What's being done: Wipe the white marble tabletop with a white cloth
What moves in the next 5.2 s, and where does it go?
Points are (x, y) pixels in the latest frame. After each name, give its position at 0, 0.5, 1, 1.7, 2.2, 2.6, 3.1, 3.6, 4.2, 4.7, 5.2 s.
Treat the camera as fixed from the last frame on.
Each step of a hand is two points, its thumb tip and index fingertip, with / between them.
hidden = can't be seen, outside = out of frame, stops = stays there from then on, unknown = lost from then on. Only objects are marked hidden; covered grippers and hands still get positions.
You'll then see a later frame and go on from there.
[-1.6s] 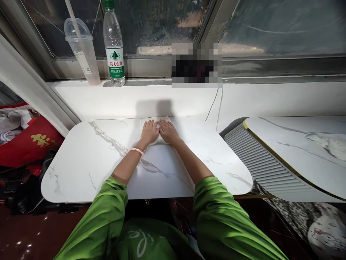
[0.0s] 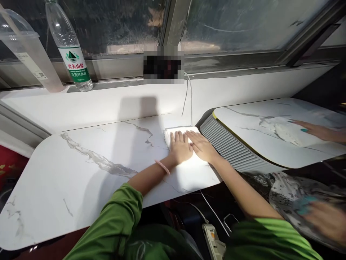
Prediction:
white folded cloth: (184, 145) (178, 142) (162, 129) (158, 168) (146, 131) (144, 156) (138, 167) (127, 133) (121, 190) (114, 136) (111, 168)
left hand: (191, 143)/(185, 133) (181, 140)/(178, 131) (164, 126)/(162, 120) (160, 166)/(158, 153) (145, 126)/(146, 120) (144, 153)/(144, 142) (138, 164)/(139, 151) (126, 130)/(127, 123) (120, 188)/(122, 171) (110, 133)/(113, 128) (110, 166)/(111, 155)
right hand: (192, 143)/(185, 133) (182, 139)/(177, 130) (166, 126)/(164, 119) (164, 163)/(159, 152) (149, 127)/(146, 121) (147, 154)/(145, 143) (141, 162)/(139, 151) (131, 129)/(128, 123) (123, 187)/(120, 171) (114, 135)/(113, 128) (113, 166)/(110, 154)

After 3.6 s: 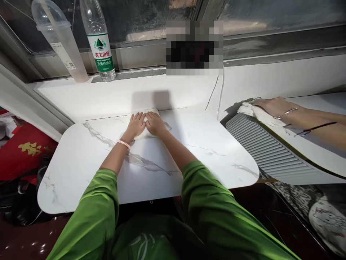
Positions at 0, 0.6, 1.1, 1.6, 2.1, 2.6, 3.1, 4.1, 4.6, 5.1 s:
white folded cloth: (144, 124) (137, 179) (130, 127) (128, 157) (122, 155) (112, 132) (70, 182) (94, 155) (113, 154) (122, 132)
left hand: (144, 122)/(145, 114) (137, 176)/(139, 160) (128, 124)/(130, 119) (127, 155)/(128, 145) (119, 151)/(121, 142) (110, 129)/(113, 123) (65, 179)/(72, 165) (92, 156)/(95, 145) (112, 155)/(114, 145) (121, 132)/(121, 124)
right hand: (148, 121)/(145, 114) (140, 176)/(137, 160) (131, 126)/(130, 119) (130, 155)/(128, 144) (123, 153)/(122, 142) (114, 129)/(114, 122) (66, 183)/(71, 164) (95, 155)/(95, 144) (114, 155)/(113, 144) (125, 131)/(122, 124)

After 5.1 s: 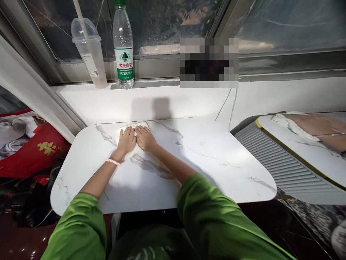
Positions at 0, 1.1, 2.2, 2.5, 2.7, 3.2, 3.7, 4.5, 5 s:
white folded cloth: (134, 137) (162, 136) (211, 136) (204, 128) (205, 132) (211, 178) (197, 142) (186, 148) (185, 176)
left hand: (134, 137)/(134, 129) (162, 132)/(164, 125) (218, 131)/(213, 124) (210, 122)/(207, 116) (211, 126)/(207, 120) (218, 176)/(215, 161) (200, 138)/(200, 131) (188, 142)/(187, 133) (188, 170)/(188, 158)
right hand: (138, 136)/(135, 129) (167, 133)/(164, 126) (219, 131)/(213, 124) (212, 123)/(207, 116) (213, 127)/(207, 120) (222, 176)/(214, 160) (204, 139)/(199, 130) (193, 142)/(187, 134) (194, 172)/(188, 158)

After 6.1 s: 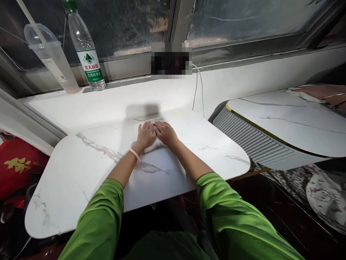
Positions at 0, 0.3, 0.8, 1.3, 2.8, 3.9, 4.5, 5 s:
white folded cloth: (152, 135) (152, 129) (152, 154) (142, 157) (119, 143) (105, 165) (99, 149) (64, 199)
left hand: (153, 130)/(152, 124) (151, 124)/(151, 119) (151, 148)/(149, 139) (139, 150)/(140, 141) (117, 138)/(119, 133) (101, 161)/(104, 152) (96, 144)/(98, 138) (56, 194)/(65, 179)
right hand: (157, 129)/(152, 124) (155, 123)/(151, 119) (154, 147)/(149, 139) (144, 150)/(139, 143) (119, 142)/(117, 134) (105, 163)/(104, 154) (99, 146)/(98, 138) (59, 199)/(62, 179)

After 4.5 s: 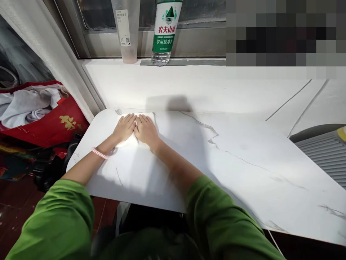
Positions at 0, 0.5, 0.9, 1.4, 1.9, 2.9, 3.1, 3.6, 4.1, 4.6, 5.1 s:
white folded cloth: (134, 129) (97, 165) (107, 131) (114, 122) (103, 158) (128, 126) (133, 131) (159, 163) (176, 128) (214, 160) (286, 170)
left hand: (133, 123)/(136, 117) (92, 158)/(99, 147) (105, 125)/(109, 120) (113, 116)/(117, 111) (100, 154)/(105, 142) (126, 122)/(127, 114) (131, 129)/(131, 119) (163, 164)/(161, 147) (178, 125)/(180, 116) (223, 154)/(216, 138) (306, 169)/(292, 149)
right hand: (136, 126)/(136, 118) (93, 163)/(98, 146) (107, 129)/(108, 121) (115, 118)/(117, 112) (102, 156)/(104, 141) (130, 121)/(132, 112) (135, 128)/(136, 117) (164, 160)/(162, 144) (183, 124)/(180, 116) (223, 151)/(213, 138) (303, 165)/(283, 148)

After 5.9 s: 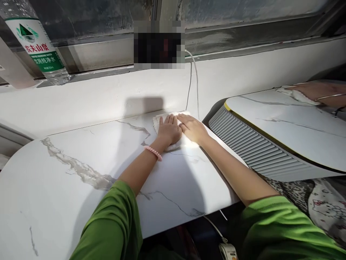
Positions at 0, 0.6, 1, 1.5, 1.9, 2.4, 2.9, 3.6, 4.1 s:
white folded cloth: (174, 130) (173, 180) (151, 139) (147, 139) (146, 179) (128, 163) (117, 138) (111, 208) (95, 142)
left hand: (178, 125)/(174, 117) (179, 177)/(172, 156) (153, 136)/(152, 125) (148, 135)/(145, 125) (147, 176)/(148, 158) (127, 155)/(130, 144) (114, 133)/(117, 125) (107, 202)/(113, 179) (89, 136)/(94, 128)
right hand: (180, 123)/(175, 117) (181, 171)/(171, 156) (155, 132)/(151, 126) (152, 133)/(149, 125) (151, 176)/(147, 158) (130, 161)/(129, 147) (119, 135)/(118, 126) (111, 205)/(110, 181) (93, 138)/(94, 133)

